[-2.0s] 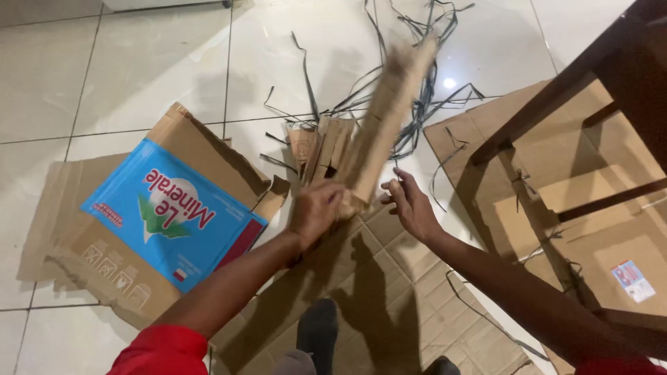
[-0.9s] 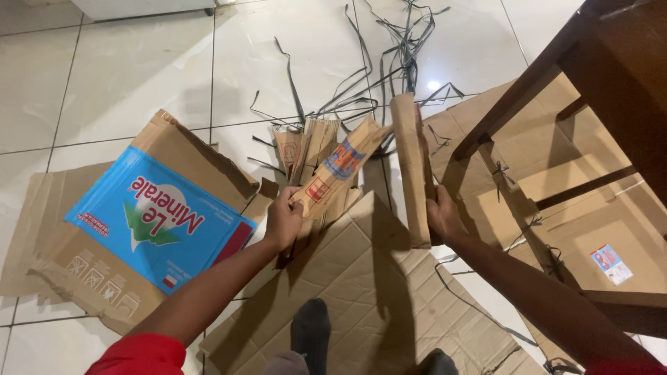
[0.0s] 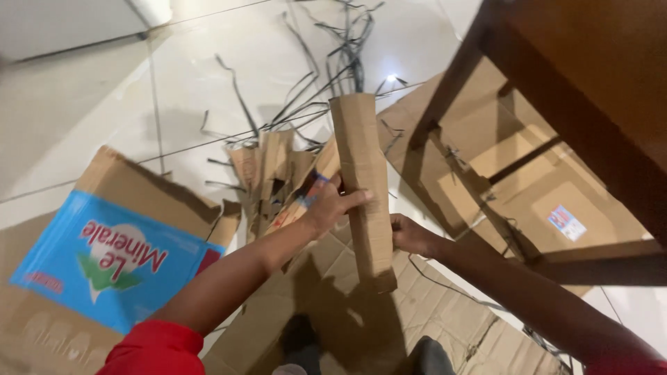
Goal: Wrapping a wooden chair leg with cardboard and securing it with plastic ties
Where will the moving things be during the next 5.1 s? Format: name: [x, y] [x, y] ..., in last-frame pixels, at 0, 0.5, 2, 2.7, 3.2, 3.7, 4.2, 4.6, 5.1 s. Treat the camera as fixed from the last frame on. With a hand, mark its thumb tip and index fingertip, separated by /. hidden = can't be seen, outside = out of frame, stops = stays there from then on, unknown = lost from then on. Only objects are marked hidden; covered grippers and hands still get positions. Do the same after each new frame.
plain brown cardboard strip: [364, 193] [478, 222] outside outside outside [665, 307] [659, 307] [652, 300] outside
left hand: [372, 193]/[357, 175] [503, 252]/[473, 215] outside/[660, 268] outside outside [659, 324]/[654, 291] outside outside outside
right hand: [379, 239]/[374, 239] [496, 243]/[485, 233] outside outside [615, 320]/[648, 286] [630, 314]/[630, 312] [618, 303]/[623, 314] [609, 297]/[609, 291] [628, 298]/[621, 294]

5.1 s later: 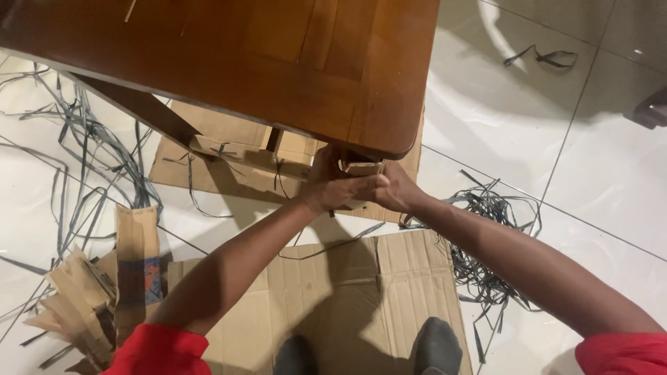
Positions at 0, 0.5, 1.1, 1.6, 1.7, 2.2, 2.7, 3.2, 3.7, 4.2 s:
plain brown cardboard strip: [362, 173] [365, 171] [368, 187] stops
black plastic tie: [333, 245] [333, 245] [333, 245] [333, 245] [333, 245] [367, 250] [357, 251] [335, 252] [397, 227] [378, 171]
black plastic tie: hidden hidden [422, 219] [431, 211] [429, 209] [430, 213] [430, 253] [416, 288] stops
left hand: [386, 167]/[366, 157] [395, 183]/[368, 144] [388, 184]/[370, 142] [350, 201]/[322, 179] [339, 205]/[325, 202] [374, 247]/[373, 242] [352, 233]/[355, 229] [321, 266]/[325, 253] [387, 263]/[392, 245] [357, 187]/[344, 181]
right hand: [352, 191]/[352, 188] [348, 190]/[370, 173] [411, 191]/[412, 177] [454, 218]/[455, 219] [453, 222]/[454, 223] [435, 233]/[432, 229] [403, 242]/[400, 238] [399, 262]/[395, 254] [389, 214]/[381, 225] [401, 169]/[393, 152]

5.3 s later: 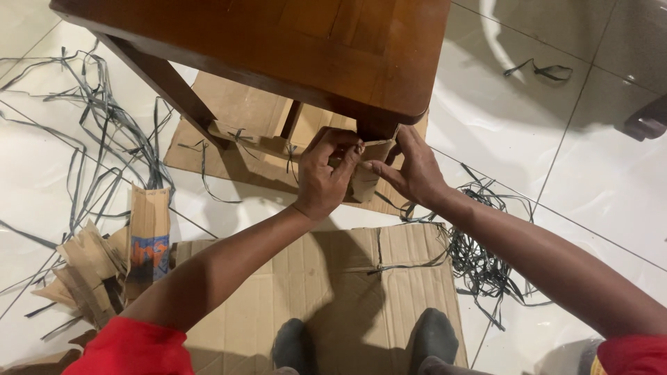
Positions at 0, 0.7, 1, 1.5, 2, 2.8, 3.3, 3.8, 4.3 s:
plain brown cardboard strip: [370, 169] [371, 166] [371, 166] [370, 164] [370, 162] [369, 152] stops
black plastic tie: [363, 147] [357, 140] [354, 138] [351, 130] [360, 158] [368, 156] [360, 159] stops
left hand: [359, 143]/[358, 142] [338, 139]/[343, 117] [348, 140]/[350, 114] [339, 133]/[337, 143] [355, 163]/[359, 178] [364, 162]/[365, 160] [360, 171]/[366, 174] [357, 173]/[365, 179] [354, 175]/[355, 184]
right hand: [363, 163]/[380, 129] [362, 165]/[378, 149] [367, 163]/[380, 144] [366, 161]/[376, 138] [367, 161]/[392, 139] [390, 169]/[380, 156] [374, 173]/[373, 174] [367, 173]/[364, 170] [355, 165]/[357, 176]

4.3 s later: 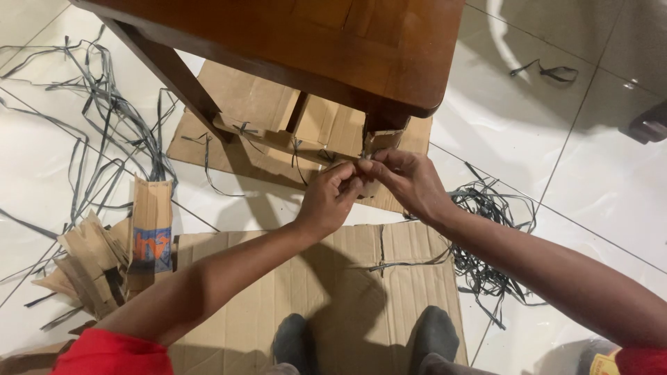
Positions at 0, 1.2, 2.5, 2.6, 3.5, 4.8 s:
black plastic tie: [366, 159] [369, 173] [390, 167] [390, 167] [387, 170] [379, 163]
left hand: [362, 176]/[362, 184] [365, 179]/[364, 184] [386, 169]/[383, 177] [384, 171]/[383, 175] [386, 172]/[382, 176] [370, 170]/[376, 159]
right hand: [364, 165]/[365, 177] [382, 182]/[375, 176] [420, 182]/[413, 187] [421, 180]/[415, 184] [415, 188]/[411, 194] [390, 164]/[390, 165]

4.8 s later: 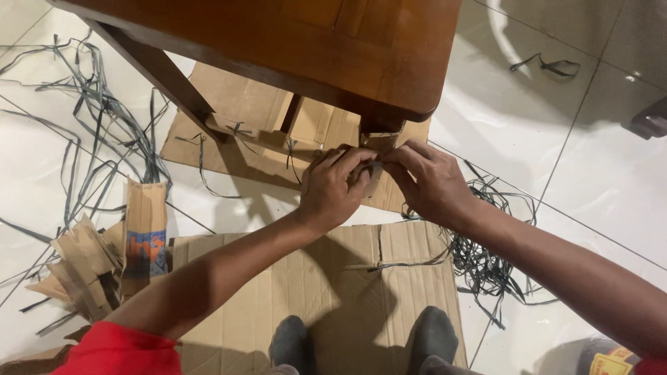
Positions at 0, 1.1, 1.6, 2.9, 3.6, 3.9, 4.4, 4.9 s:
black plastic tie: [376, 161] [377, 164] [380, 163] [390, 153] [387, 150] [390, 154] [399, 152] [396, 163]
left hand: [367, 168]/[373, 157] [375, 176]/[368, 164] [376, 171]/[371, 184] [388, 172]/[380, 179] [379, 169]/[371, 181] [380, 162]/[380, 173] [391, 155]/[396, 146] [394, 158]/[391, 151]
right hand: [387, 162]/[387, 163] [392, 165]/[385, 163] [406, 169]/[401, 167] [419, 133]/[413, 156] [407, 112]/[408, 133] [406, 161]/[407, 155] [398, 161]/[399, 148] [402, 169]/[396, 170]

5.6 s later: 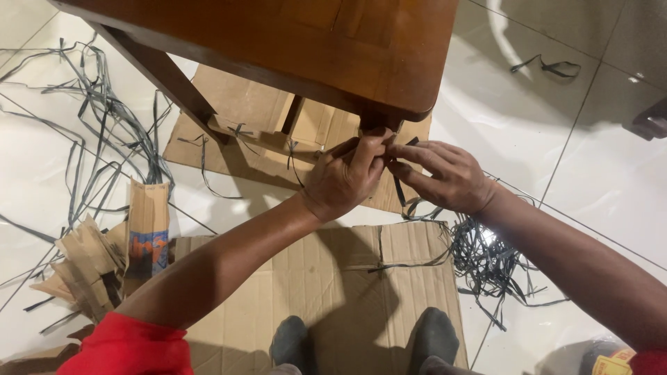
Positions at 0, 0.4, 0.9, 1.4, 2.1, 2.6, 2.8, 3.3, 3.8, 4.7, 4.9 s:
left hand: [386, 150]/[386, 148] [376, 151]/[384, 148] [375, 149]/[379, 145] [373, 150]/[371, 148] [375, 159]/[366, 158] [372, 158]/[373, 158] [370, 159]/[370, 159] [379, 163]/[369, 158] [375, 152]/[362, 159] [345, 176]/[341, 169] [345, 211]/[346, 209]
right hand: [403, 166]/[396, 168] [398, 154]/[400, 146] [395, 152]/[393, 148] [391, 156]/[390, 154] [390, 155]/[389, 155] [384, 159]/[387, 160] [395, 159]/[395, 158] [412, 145]/[415, 151] [413, 145]/[421, 152] [431, 167]/[435, 168] [441, 194]/[440, 195]

